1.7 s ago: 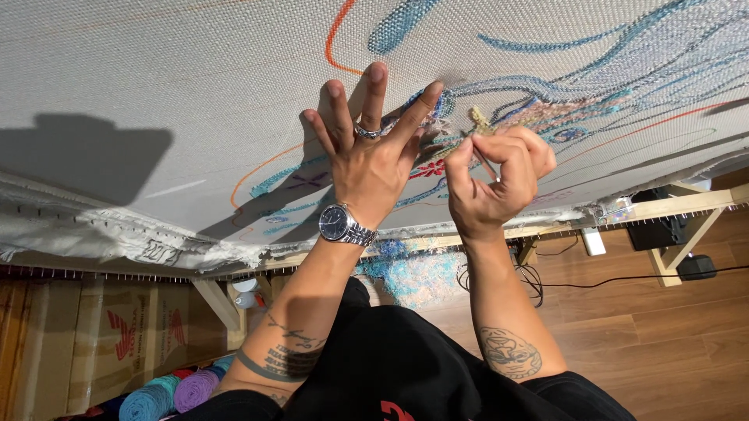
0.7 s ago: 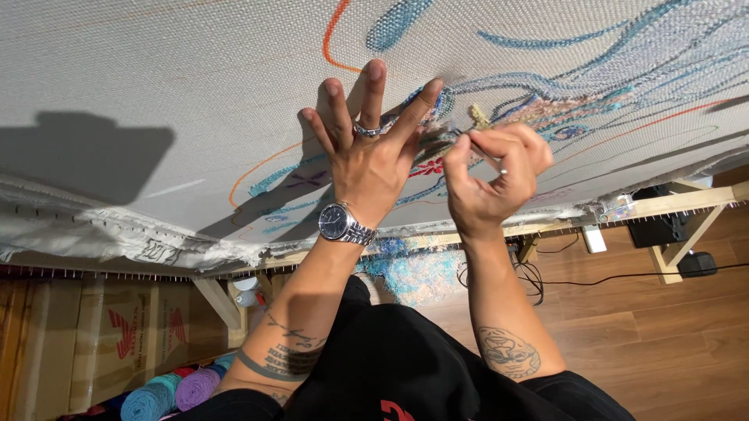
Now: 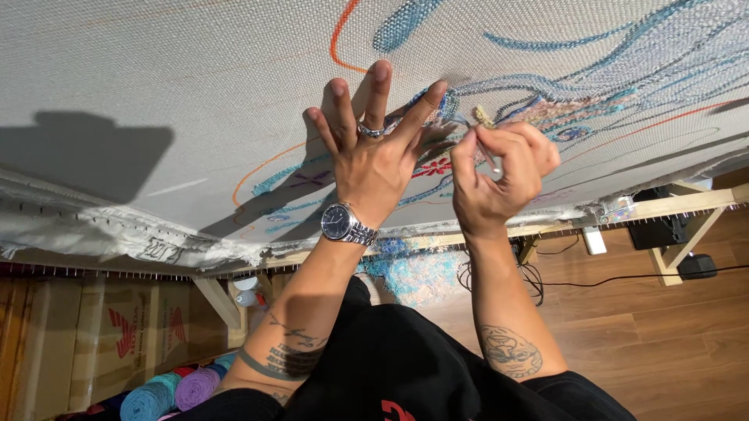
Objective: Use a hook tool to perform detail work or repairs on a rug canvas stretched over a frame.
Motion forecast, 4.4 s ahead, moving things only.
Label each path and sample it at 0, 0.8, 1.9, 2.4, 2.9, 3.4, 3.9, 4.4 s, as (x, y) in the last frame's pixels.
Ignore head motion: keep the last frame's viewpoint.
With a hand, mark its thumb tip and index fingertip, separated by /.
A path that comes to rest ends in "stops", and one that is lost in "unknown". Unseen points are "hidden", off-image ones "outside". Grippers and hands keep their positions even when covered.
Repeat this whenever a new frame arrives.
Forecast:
thin metal hook tool: (487, 154) (487, 159) (457, 153) (452, 151) (464, 154) (471, 154) (452, 145) (465, 151)
right hand: (466, 135)/(474, 134) (471, 140)/(478, 142) (442, 133)/(448, 131) (436, 130)/(444, 142) (447, 139)/(458, 145) (454, 129)/(457, 136) (438, 128)/(445, 137) (450, 134)/(459, 139)

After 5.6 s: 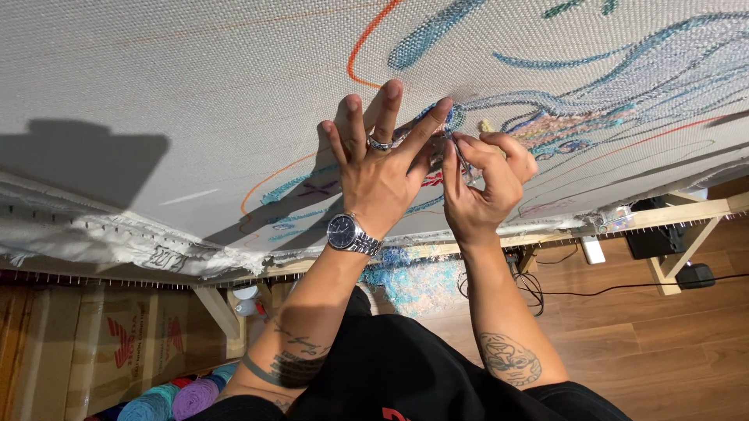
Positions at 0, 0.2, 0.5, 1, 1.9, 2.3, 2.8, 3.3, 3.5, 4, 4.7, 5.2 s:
thin metal hook tool: (461, 161) (488, 168) (466, 164) (477, 168) (493, 172) (456, 163) (464, 166) (494, 170) (464, 168) (489, 173) (483, 174) (487, 169)
right hand: (447, 145)/(454, 148) (472, 144)/(475, 152) (452, 150)/(460, 157) (458, 145)/(465, 155) (476, 151)/(483, 163) (442, 144)/(448, 153) (449, 152)/(455, 157) (478, 152)/(482, 160) (451, 153)/(459, 159) (470, 152)/(477, 162) (464, 151)/(472, 158) (472, 146)/(477, 156)

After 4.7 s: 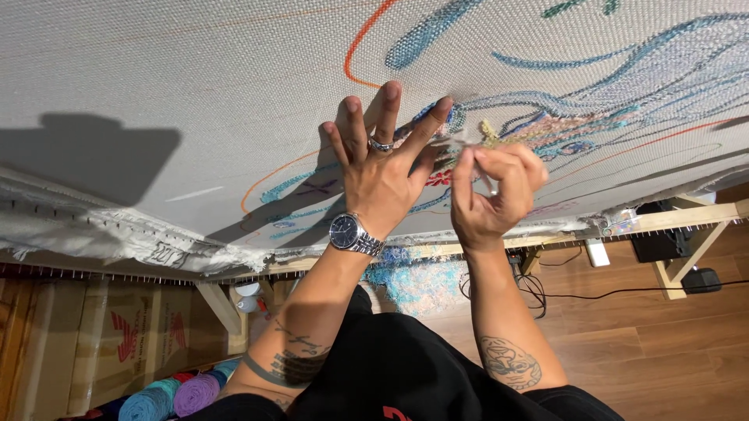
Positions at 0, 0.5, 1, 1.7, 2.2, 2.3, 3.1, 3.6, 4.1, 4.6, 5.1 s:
thin metal hook tool: (483, 174) (488, 169) (476, 168) (483, 167) (499, 163) (501, 163) (500, 158) (461, 155) (471, 152) (498, 158) (461, 148)
left hand: (441, 150)/(446, 109) (439, 151)/(446, 111) (444, 147)/(448, 109) (440, 151)/(444, 111) (435, 147)/(450, 116) (441, 159)/(448, 122) (445, 135)/(463, 108) (443, 128)/(447, 98) (443, 126)/(448, 94) (442, 129)/(446, 97) (445, 134)/(446, 98)
right hand: (464, 150)/(472, 158) (472, 145)/(477, 155) (462, 146)/(469, 156) (464, 143)/(470, 151) (478, 165)/(490, 159) (483, 165)/(492, 158) (485, 146)/(490, 138) (446, 144)/(455, 141) (458, 139)/(468, 139) (483, 139)/(492, 145) (451, 136)/(456, 135)

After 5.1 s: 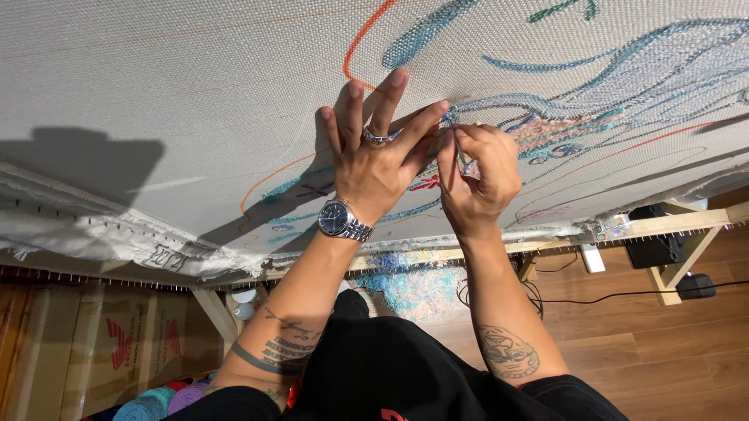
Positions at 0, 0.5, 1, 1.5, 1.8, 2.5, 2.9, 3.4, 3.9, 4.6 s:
thin metal hook tool: (459, 151) (458, 151) (462, 154) (467, 157) (462, 154) (459, 151) (478, 158) (475, 156) (478, 158) (464, 156)
right hand: (449, 139)/(453, 137) (442, 139)/(451, 138) (446, 141)/(455, 140) (452, 139)/(457, 141) (448, 140)/(457, 140) (444, 136)/(454, 138) (460, 135)/(468, 138) (463, 140)/(468, 143) (464, 138)/(469, 141) (449, 139)/(458, 141)

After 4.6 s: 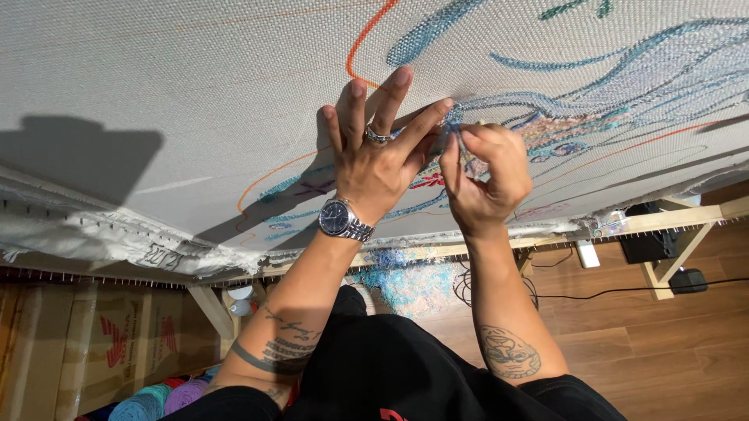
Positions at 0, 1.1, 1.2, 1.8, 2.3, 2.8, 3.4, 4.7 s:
thin metal hook tool: (466, 154) (471, 159) (487, 161) (468, 158) (459, 152) (480, 163) (482, 164) (467, 158)
right hand: (451, 137)/(459, 138) (456, 139)/(463, 140) (473, 139)/(482, 143) (451, 138)/(458, 139) (442, 137)/(452, 135) (462, 138)/(472, 145) (466, 139)/(475, 148) (454, 149)/(466, 146)

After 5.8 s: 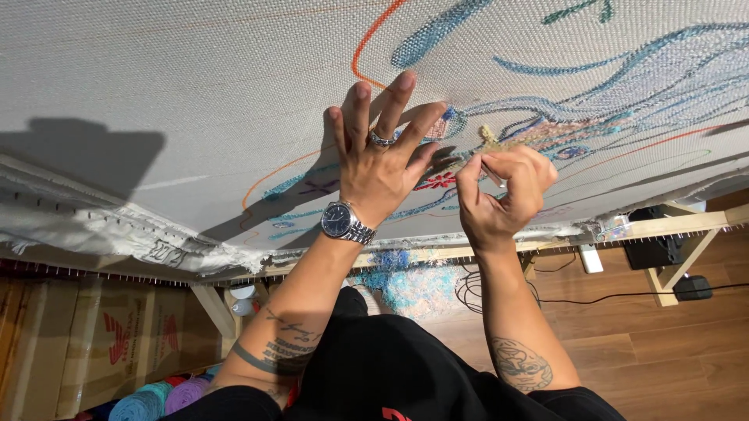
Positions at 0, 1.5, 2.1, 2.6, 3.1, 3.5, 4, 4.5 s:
thin metal hook tool: (491, 174) (489, 155) (468, 150) (459, 147) (470, 149) (485, 153) (459, 145) (465, 150)
right hand: (475, 158)/(482, 165) (476, 133)/(482, 136) (453, 131)/(457, 136) (442, 130)/(449, 134) (456, 131)/(466, 136) (467, 128)/(473, 131) (443, 129)/(450, 135) (449, 130)/(458, 137)

